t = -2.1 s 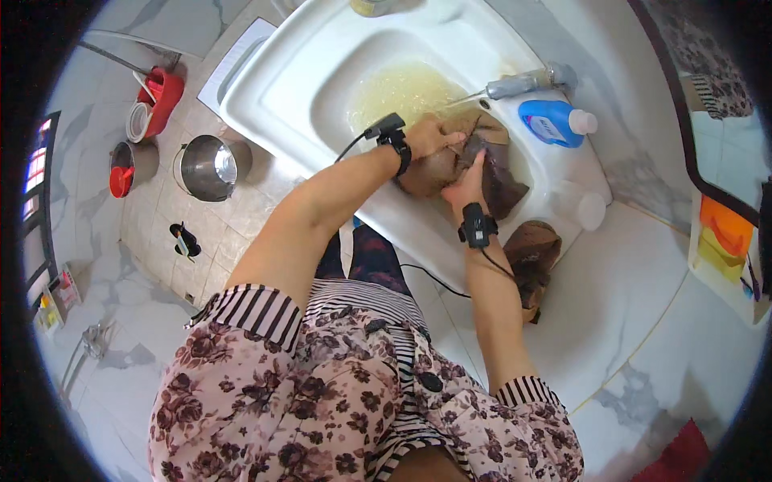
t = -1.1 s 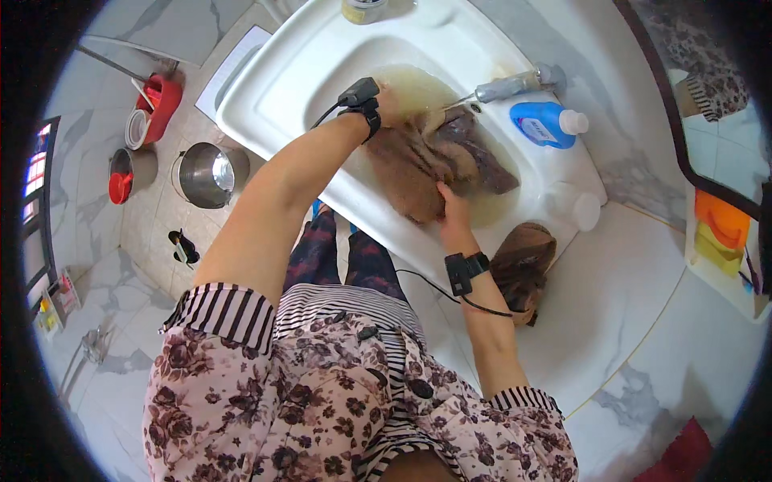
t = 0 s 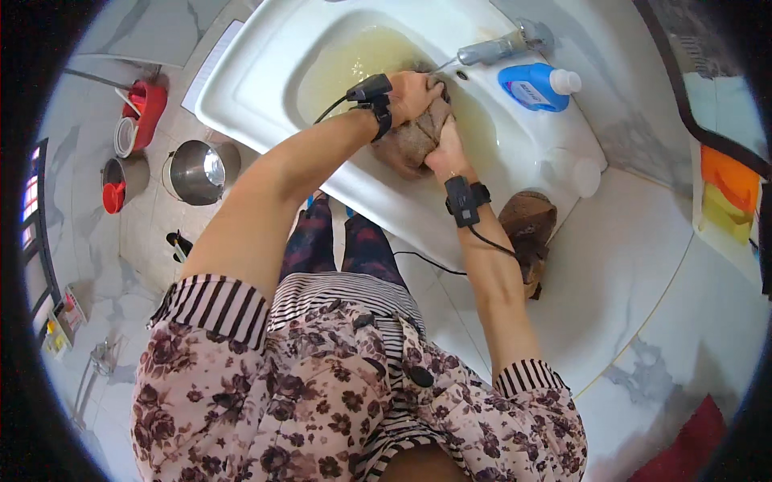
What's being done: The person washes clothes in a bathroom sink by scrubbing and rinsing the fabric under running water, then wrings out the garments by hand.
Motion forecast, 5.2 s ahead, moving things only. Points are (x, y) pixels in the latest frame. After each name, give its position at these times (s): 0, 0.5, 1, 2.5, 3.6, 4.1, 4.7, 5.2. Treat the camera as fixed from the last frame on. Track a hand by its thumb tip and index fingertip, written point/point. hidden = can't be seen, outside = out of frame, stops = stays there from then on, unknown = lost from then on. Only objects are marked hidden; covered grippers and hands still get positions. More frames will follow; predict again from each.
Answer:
tan garment with dark brown trim: (416, 133) (413, 125) (432, 131) (433, 125) (433, 112) (427, 111) (429, 102) (421, 125)
left hand: (449, 84)/(433, 86) (411, 73)/(398, 61) (464, 128)/(457, 119) (408, 136)/(413, 104) (392, 143)/(425, 115) (403, 148)/(401, 120) (402, 119)/(400, 106) (352, 115)/(367, 111)
right hand: (456, 104)/(437, 97) (480, 115)/(459, 117) (485, 98)/(453, 87) (418, 132)/(441, 103) (436, 153)/(448, 139) (424, 137)/(431, 120) (438, 112)/(445, 111) (459, 193)/(465, 189)

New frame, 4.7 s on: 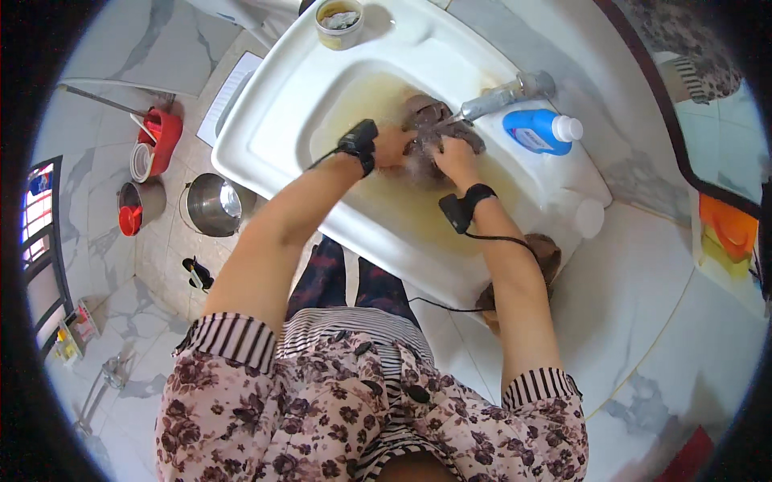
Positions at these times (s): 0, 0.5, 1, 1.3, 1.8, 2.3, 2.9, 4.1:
tan garment with dark brown trim: (428, 137) (421, 161) (420, 162) (420, 165) (414, 161) (429, 169) (421, 164) (420, 150)
left hand: (404, 155)/(401, 142) (355, 154)/(370, 150) (392, 165)/(405, 154) (381, 175)/(380, 165) (407, 206)/(396, 203) (423, 156)/(428, 131) (395, 186)/(394, 179) (377, 155)/(400, 114)
right hand: (437, 147)/(444, 145) (461, 224)/(466, 220) (431, 193)/(441, 179) (439, 209)/(450, 204) (443, 203)/(443, 202) (461, 211)/(463, 181) (480, 193)/(481, 189) (446, 198)/(454, 155)

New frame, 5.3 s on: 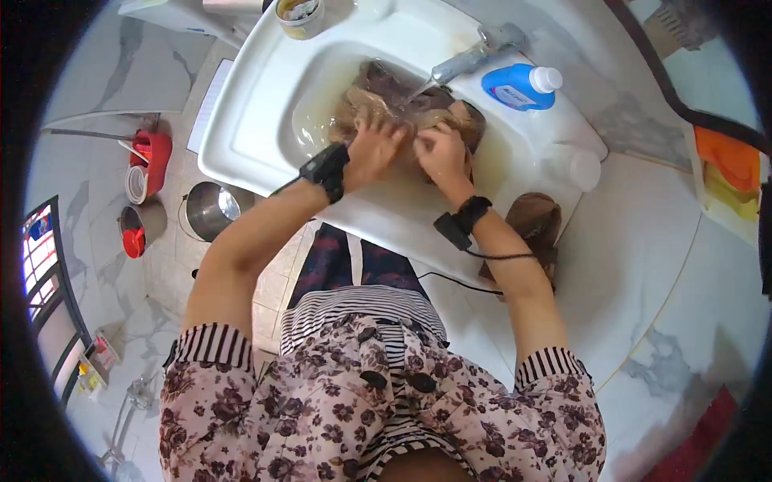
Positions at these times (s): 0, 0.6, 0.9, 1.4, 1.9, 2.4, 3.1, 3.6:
tan garment with dark brown trim: (413, 123) (411, 125) (413, 122) (413, 125) (414, 121) (405, 115) (397, 118) (412, 118)
left hand: (384, 149)/(398, 122) (417, 182)/(435, 167) (421, 163)/(431, 152) (400, 151)/(408, 144) (406, 169)/(420, 152) (388, 149)/(403, 132) (413, 152)/(408, 134) (375, 108)/(382, 94)
right hand: (425, 137)/(427, 125) (395, 170)/(398, 160) (399, 167)/(399, 159) (375, 163)/(370, 144) (408, 179)/(414, 139) (436, 170)/(443, 137) (439, 142)/(434, 139) (470, 136)/(476, 121)

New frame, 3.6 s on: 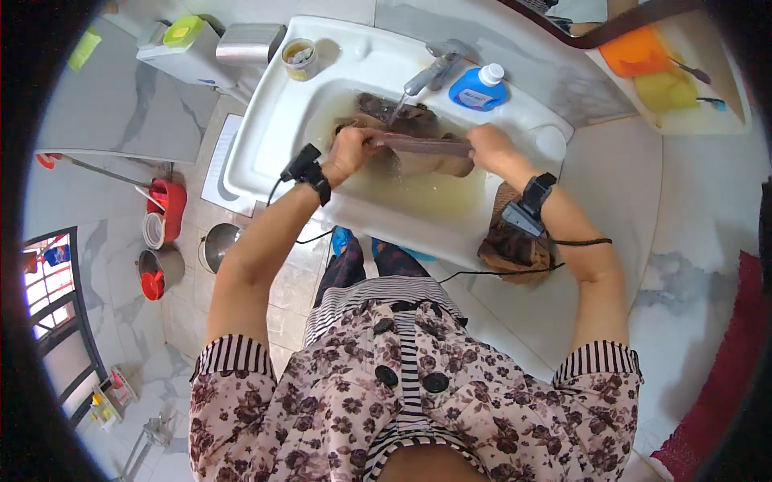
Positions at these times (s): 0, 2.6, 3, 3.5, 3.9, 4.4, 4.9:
tan garment with dark brown trim: (410, 145) (482, 71) (428, 82) (428, 139) (415, 153) (413, 154) (420, 134)
right hand: (466, 153)/(470, 139) (679, 8)/outside (520, 68)/(518, 54) (448, 157)/(449, 119) (441, 180)/(437, 160) (437, 186)/(437, 181) (451, 167)/(446, 161)

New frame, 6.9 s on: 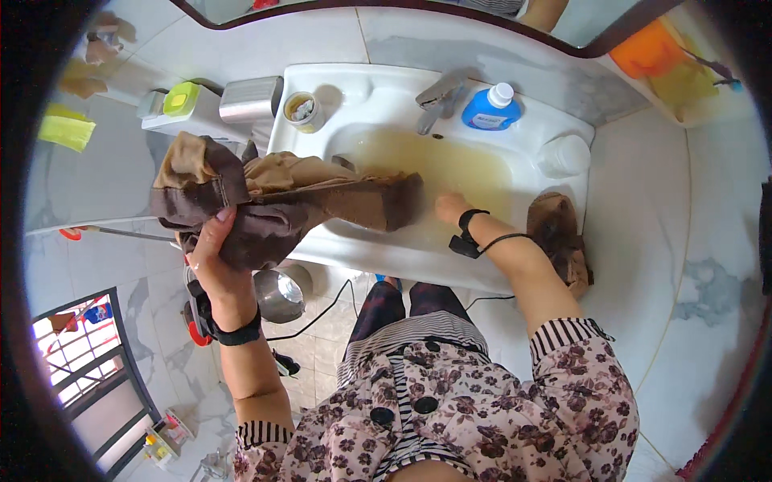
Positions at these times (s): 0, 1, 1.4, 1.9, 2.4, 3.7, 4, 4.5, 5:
tan garment with dark brown trim: (268, 199) (269, 205) (273, 205) (317, 174) (356, 175) (354, 206) (351, 224) (351, 228) (360, 226)
chrome faucet lever: (439, 89) (439, 89) (439, 89) (439, 89) (439, 89) (401, 104) (388, 109) stops
left hand: (220, 208)/(222, 188) (233, 215)/(224, 191) (235, 213)/(230, 190) (315, 188)/(300, 147) (291, 162)/(304, 155) (354, 216)/(330, 193) (348, 238)/(324, 213) (351, 242)/(325, 215) (365, 240)/(334, 213)
right hand: (439, 207)/(442, 207) (430, 182)/(430, 179) (431, 180)/(432, 178) (378, 215)/(394, 155) (399, 172)/(405, 139) (431, 83)/(422, 81) (428, 146)/(418, 146) (396, 143)/(396, 132) (411, 117)/(402, 117)

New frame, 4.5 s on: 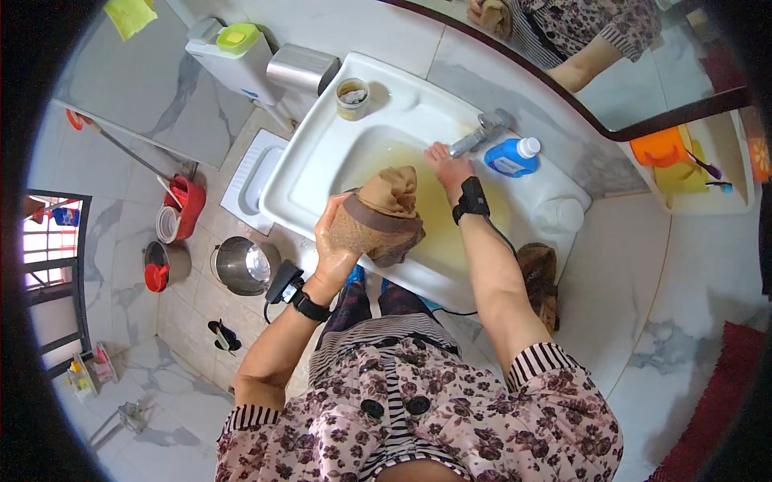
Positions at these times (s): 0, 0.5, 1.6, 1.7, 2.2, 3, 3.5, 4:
tan garment with dark brown trim: (381, 217) (393, 218) (398, 213) (391, 214) (397, 200) (448, 93) (463, 94) (459, 108)
left hand: (376, 230)/(359, 195) (394, 232)/(373, 196) (398, 228)/(381, 192) (387, 229)/(370, 192) (384, 209)/(371, 177) (457, 40)/outside (472, 53)/(460, 8) (482, 68)/(472, 22)
right hand: (429, 160)/(432, 150) (452, 142)/(442, 139) (475, 154)/(472, 147) (457, 151)/(454, 145) (556, 194)/(546, 186) (472, 145)/(462, 141) (406, 166)/(391, 174) (472, 154)/(454, 148)

